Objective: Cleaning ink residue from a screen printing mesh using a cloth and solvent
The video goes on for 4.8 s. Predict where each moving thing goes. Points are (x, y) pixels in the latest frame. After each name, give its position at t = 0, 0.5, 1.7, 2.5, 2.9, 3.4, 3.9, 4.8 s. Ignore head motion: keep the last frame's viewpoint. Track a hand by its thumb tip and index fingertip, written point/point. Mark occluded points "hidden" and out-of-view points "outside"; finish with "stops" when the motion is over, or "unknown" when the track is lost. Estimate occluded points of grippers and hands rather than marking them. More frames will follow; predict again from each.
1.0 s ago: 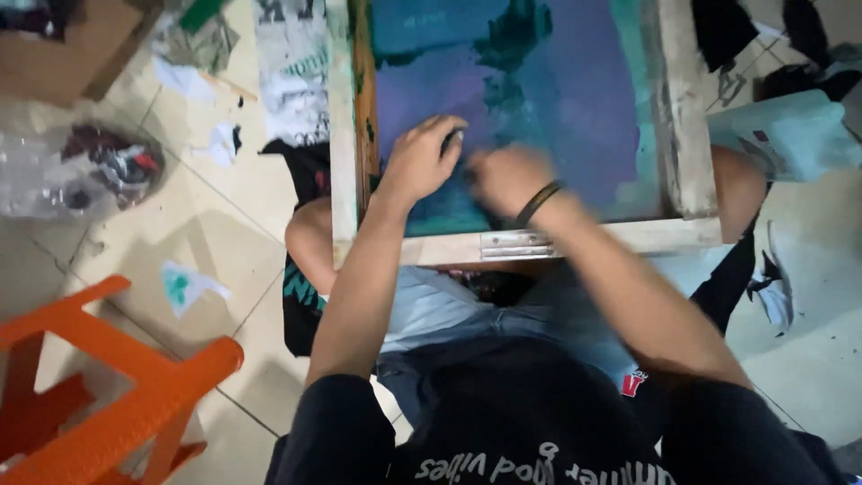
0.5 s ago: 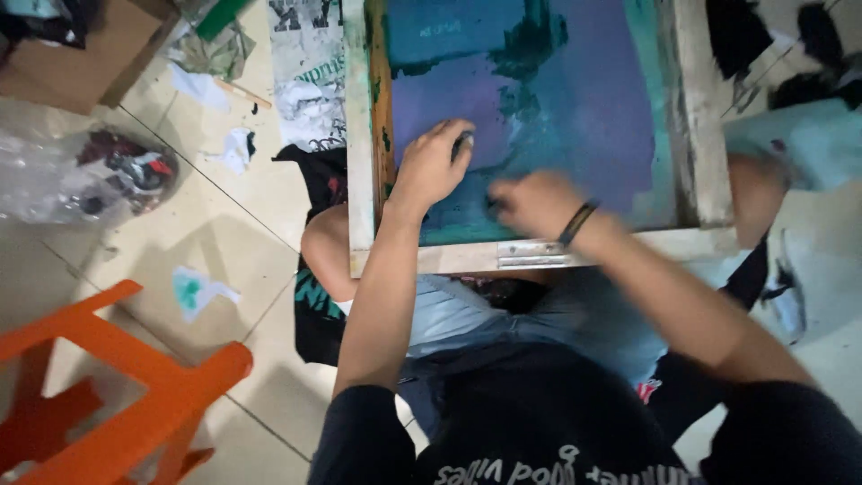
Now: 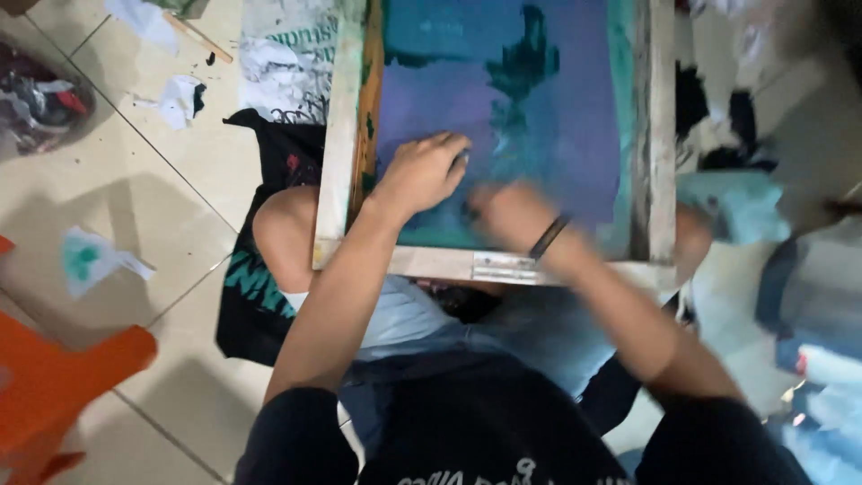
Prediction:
dark ink-stained cleaning cloth: (471, 210) (477, 204) (472, 200) (494, 202) (524, 167) (530, 205) (525, 204) (484, 209)
small dark and white rag wad: (459, 159) (462, 153) (468, 167) (460, 164) (470, 188) (470, 181) (480, 187) (464, 168)
left hand: (461, 163)/(470, 145) (462, 162)/(472, 139) (471, 163)/(473, 163) (464, 165)/(472, 159) (476, 187)/(482, 182) (480, 185)/(480, 178) (494, 185)/(487, 183) (478, 165)/(474, 165)
right hand: (479, 217)/(477, 206) (482, 215)/(482, 203) (473, 218)/(473, 203) (505, 223)/(496, 210) (532, 183)/(524, 172) (530, 210)/(527, 209) (528, 222)/(523, 215) (495, 228)/(489, 212)

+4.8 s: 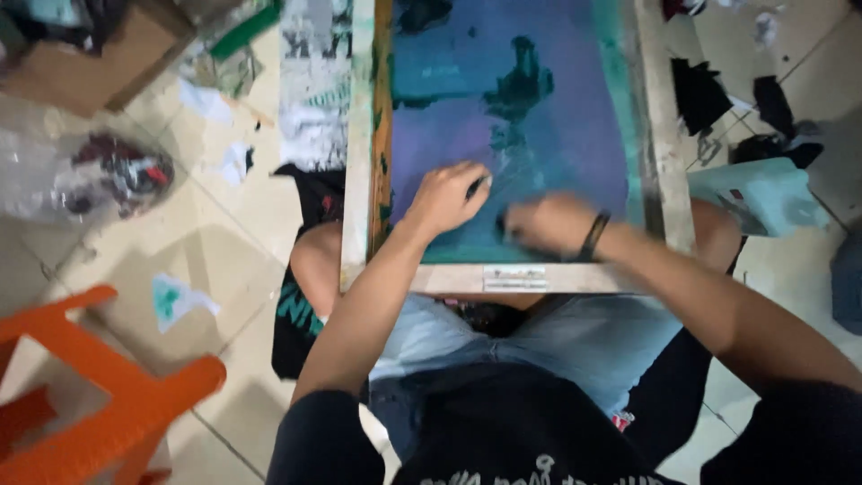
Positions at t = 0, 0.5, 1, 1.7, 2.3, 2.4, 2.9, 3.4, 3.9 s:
dark ink-stained cleaning cloth: (505, 224) (531, 184) (524, 222) (441, 237) (442, 230) (503, 233) (502, 232) (454, 208) (425, 216)
small dark and white rag wad: (477, 186) (476, 182) (469, 185) (450, 176) (386, 210) (394, 213) stops
left hand: (488, 182)/(486, 182) (485, 178)/(483, 178) (479, 183)/(477, 186) (458, 174)/(466, 166) (390, 214)/(399, 196) (398, 214)/(407, 198) stops
right hand: (518, 241)/(511, 226) (530, 190)/(535, 187) (525, 235)/(517, 234) (446, 255)/(446, 252) (439, 245)/(436, 231) (498, 245)/(497, 233) (505, 249)/(502, 238) (464, 215)/(460, 211) (438, 230)/(435, 214)

